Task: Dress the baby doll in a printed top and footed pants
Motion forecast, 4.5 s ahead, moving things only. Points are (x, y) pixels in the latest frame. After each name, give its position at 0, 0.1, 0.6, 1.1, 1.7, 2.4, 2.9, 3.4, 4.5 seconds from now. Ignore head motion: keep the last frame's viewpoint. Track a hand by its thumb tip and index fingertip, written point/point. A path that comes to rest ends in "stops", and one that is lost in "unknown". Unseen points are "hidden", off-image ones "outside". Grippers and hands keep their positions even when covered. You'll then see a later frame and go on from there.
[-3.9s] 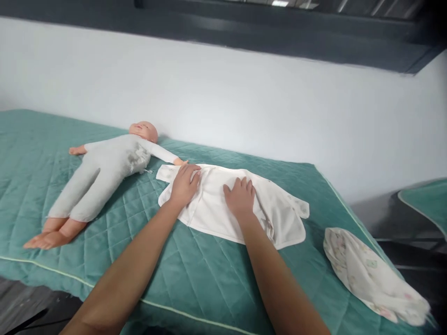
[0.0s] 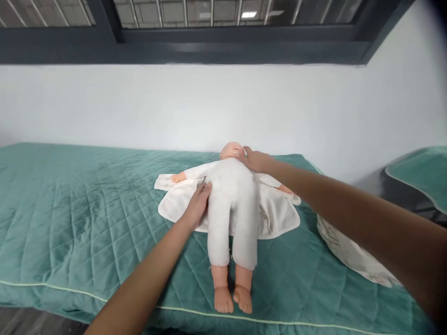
baby doll with white cloth body: (233, 194) (233, 194) (235, 201) (244, 204) (245, 205) (247, 197) (240, 196) (223, 195) (226, 200)
white printed baby top: (262, 207) (262, 207) (202, 206) (202, 205) (201, 204) (203, 201) (204, 201) (203, 190) (214, 199)
left hand: (210, 182)/(215, 184) (208, 184)/(211, 184) (195, 184)/(195, 183) (183, 177)/(183, 180) (179, 176)/(180, 178) (179, 183)/(178, 181) (194, 183)/(193, 184) (216, 165)/(214, 167) (235, 166)/(235, 162)
right hand: (235, 153)/(243, 152) (236, 149)/(243, 148) (198, 177)/(195, 169) (197, 175)/(201, 168) (198, 180)/(206, 174) (224, 165)/(224, 159) (265, 173)/(264, 172) (246, 179)/(246, 169) (240, 184)/(240, 173)

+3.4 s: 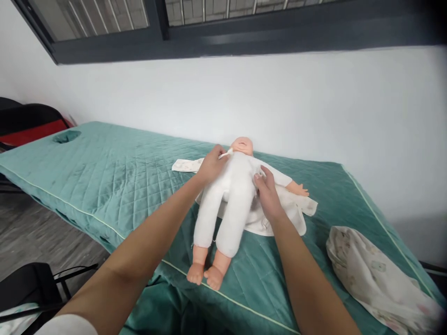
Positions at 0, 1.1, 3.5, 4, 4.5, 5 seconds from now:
baby doll with white cloth body: (230, 186) (232, 192) (220, 209) (221, 216) (222, 195) (222, 200)
white printed baby top: (210, 175) (219, 187) (272, 190) (272, 198) (258, 179) (243, 177)
left hand: (227, 155)/(225, 157) (247, 160)/(248, 157) (266, 184)/(268, 181) (265, 186)/(267, 179) (266, 159)/(260, 161) (241, 154)/(248, 152)
right hand: (255, 174)/(260, 166) (247, 178)/(253, 169) (330, 159)/(305, 173) (297, 163)/(270, 166) (258, 191)/(252, 169) (260, 195)/(246, 178)

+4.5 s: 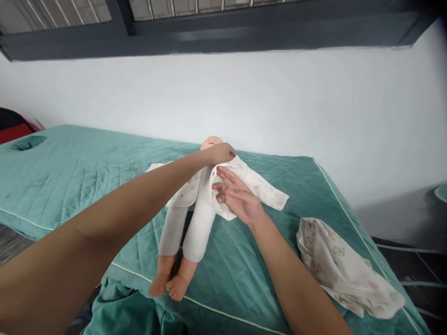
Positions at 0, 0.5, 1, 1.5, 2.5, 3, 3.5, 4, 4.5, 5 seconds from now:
white printed baby top: (230, 177) (219, 176) (205, 180) (200, 180) (204, 180) (205, 179) (203, 183) (195, 178) (196, 180) (202, 182)
left hand: (239, 157)/(235, 158) (215, 152)/(223, 150) (181, 174)/(187, 168) (172, 206)/(178, 198) (174, 208)/(177, 206) (177, 207)/(179, 208) (166, 208)/(168, 211) (169, 206)/(172, 205) (163, 210)/(171, 203) (163, 208)/(172, 208)
right hand: (226, 189)/(220, 168) (226, 193)/(214, 177) (227, 186)/(228, 166) (214, 184)/(218, 165) (224, 218)/(229, 200) (224, 208)/(227, 211) (231, 221)/(232, 211) (207, 194)/(205, 180) (210, 187)/(209, 180) (210, 152)/(212, 156)

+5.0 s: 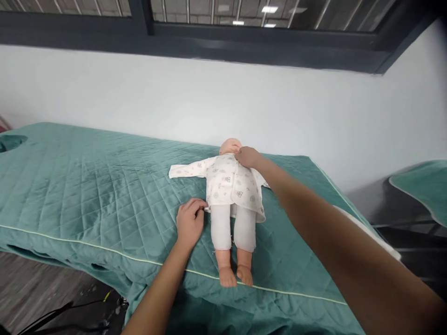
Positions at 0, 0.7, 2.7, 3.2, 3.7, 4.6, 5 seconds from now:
baby doll with white cloth body: (233, 200) (233, 200) (239, 187) (235, 188) (231, 190) (236, 190) (236, 190)
white printed baby top: (233, 181) (234, 179) (238, 171) (236, 173) stops
left hand: (199, 208)/(208, 208) (202, 189)/(203, 186) (221, 162)/(225, 162) (214, 159)/(223, 161) (185, 155)/(191, 152) (175, 160)/(175, 156) unknown
right hand: (234, 154)/(238, 157) (267, 176)/(267, 179) (269, 165)/(253, 164) (268, 167)/(257, 163) (282, 171)/(279, 166) (293, 177)/(294, 171) (287, 200)/(283, 194)

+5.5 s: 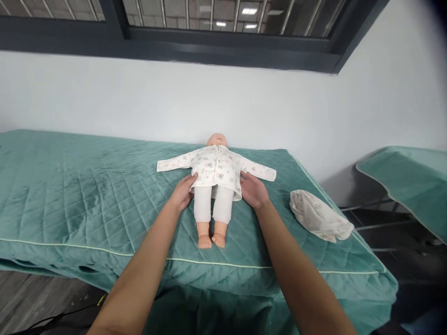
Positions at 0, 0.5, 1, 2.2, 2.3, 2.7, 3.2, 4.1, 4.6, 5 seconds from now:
white printed baby top: (216, 167) (218, 168) (218, 167) (192, 171) stops
white printed baby pants: (319, 216) (319, 216) (319, 216) (319, 216) (319, 216) (314, 215) (279, 186) hidden hidden hidden
left hand: (200, 173)/(202, 174) (201, 177)/(202, 174) (208, 190)/(205, 174) (174, 190)/(169, 188) (173, 195)/(167, 194) (184, 209)/(183, 208) (225, 219)/(218, 194) unknown
right hand: (244, 171)/(240, 169) (252, 173)/(247, 168) (237, 187)/(243, 175) (271, 216)/(275, 209) (292, 218)/(298, 207) (316, 215)/(316, 215) unknown

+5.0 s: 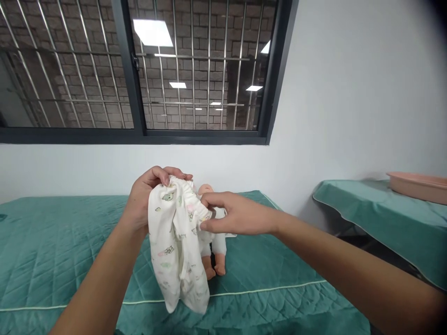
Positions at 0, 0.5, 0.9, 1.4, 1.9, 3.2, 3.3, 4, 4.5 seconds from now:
baby doll with white cloth body: (213, 233) (213, 233) (213, 233) (213, 233) (213, 233) (213, 233) (213, 233) (205, 204) (203, 203)
white printed baby pants: (179, 242) (219, 248) (214, 248) (217, 249) (217, 259) (212, 287) (211, 285) (208, 242) (210, 235)
left hand: (181, 188)/(166, 186) (213, 213)/(212, 206) (210, 207)/(213, 205) (213, 218)/(213, 207) (213, 230)/(218, 214) (220, 260)/(222, 260) (219, 259)/(223, 263) (213, 221)/(210, 221) (212, 215)/(211, 214)
right hand: (200, 225)/(208, 219) (207, 188)/(210, 188) (212, 232)/(214, 233) (219, 215)/(212, 213) (219, 201)/(209, 208) unknown

